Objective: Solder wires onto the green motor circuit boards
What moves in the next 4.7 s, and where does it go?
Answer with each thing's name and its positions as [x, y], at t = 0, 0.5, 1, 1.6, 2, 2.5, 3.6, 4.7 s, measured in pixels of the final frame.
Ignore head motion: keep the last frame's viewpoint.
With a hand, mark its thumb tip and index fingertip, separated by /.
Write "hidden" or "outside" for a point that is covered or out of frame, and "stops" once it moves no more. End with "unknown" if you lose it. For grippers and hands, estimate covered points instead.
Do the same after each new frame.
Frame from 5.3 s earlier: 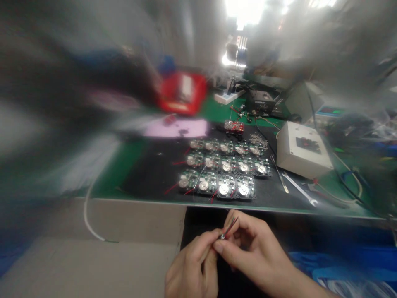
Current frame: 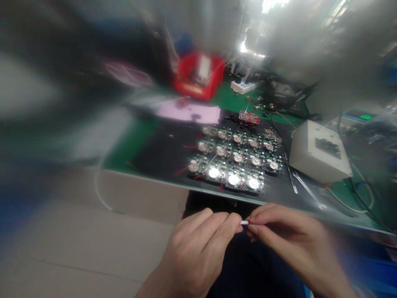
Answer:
white cable with red and black leads: [244, 223] [242, 223] [247, 230] [246, 225] [246, 230] [246, 227] [251, 231] [242, 201]
small red sealing ring: hidden hidden hidden [252, 225] [250, 230] [249, 227] [245, 232] [239, 205]
green motor circuit board on black base: [254, 180] [254, 180] [254, 180] [254, 180] [254, 180] [254, 180] [254, 180] [254, 219]
left hand: [233, 230]/[243, 223] [228, 231]/[243, 226] [230, 238]/[248, 230] [241, 229]/[242, 226] [235, 234]/[250, 228] [238, 234]/[248, 230] [239, 239]/[248, 234] [262, 242]/[252, 192]
right hand: [253, 229]/[253, 231] [250, 236]/[245, 234] [253, 239]/[254, 244] [260, 228]/[261, 231] [256, 235]/[258, 240] [257, 233]/[257, 236] [256, 238]/[261, 236] [276, 238]/[271, 223]

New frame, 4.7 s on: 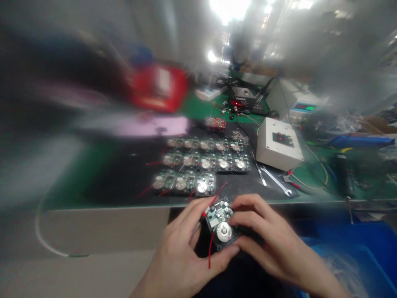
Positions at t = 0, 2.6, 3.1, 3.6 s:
white cable with red and black leads: [207, 209] hidden [175, 233] [179, 239]
small red sealing ring: [204, 214] hidden hidden [180, 223]
green motor circuit board on black base: [222, 223] hidden [184, 210] [207, 234]

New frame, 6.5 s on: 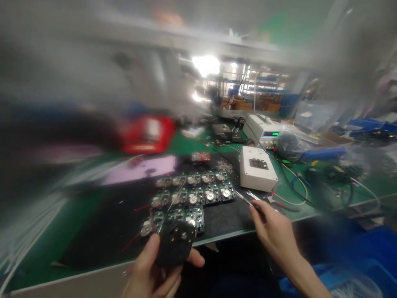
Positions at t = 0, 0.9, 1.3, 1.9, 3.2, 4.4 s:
white cable with red and black leads: hidden [183, 244] [201, 252] [216, 243] [206, 261] [209, 280]
green motor circuit board on black base: hidden [228, 220] [235, 224] [229, 229] [216, 251] [222, 270]
metal tweezers: [246, 201] [238, 204] stops
right hand: [253, 209]/[251, 202] [230, 218]/[221, 217] [247, 209]/[228, 220] [236, 231]/[235, 222] [220, 255]/[214, 230] [217, 290]/[217, 250]

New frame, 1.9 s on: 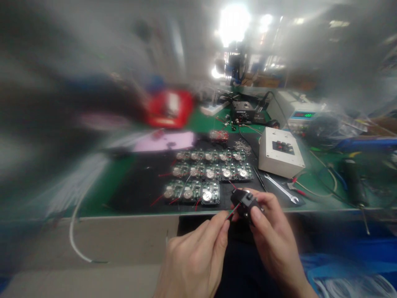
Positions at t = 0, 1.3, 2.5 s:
white cable with red and black leads: [231, 214] [221, 228] [223, 243]
green motor circuit board on black base: [246, 205] [232, 221] [237, 238]
left hand: [224, 231]/[231, 213] [217, 236]/[228, 229] [216, 246]/[227, 242]
right hand: [254, 208]/[252, 200] [236, 225]/[231, 203] [231, 253]/[234, 221]

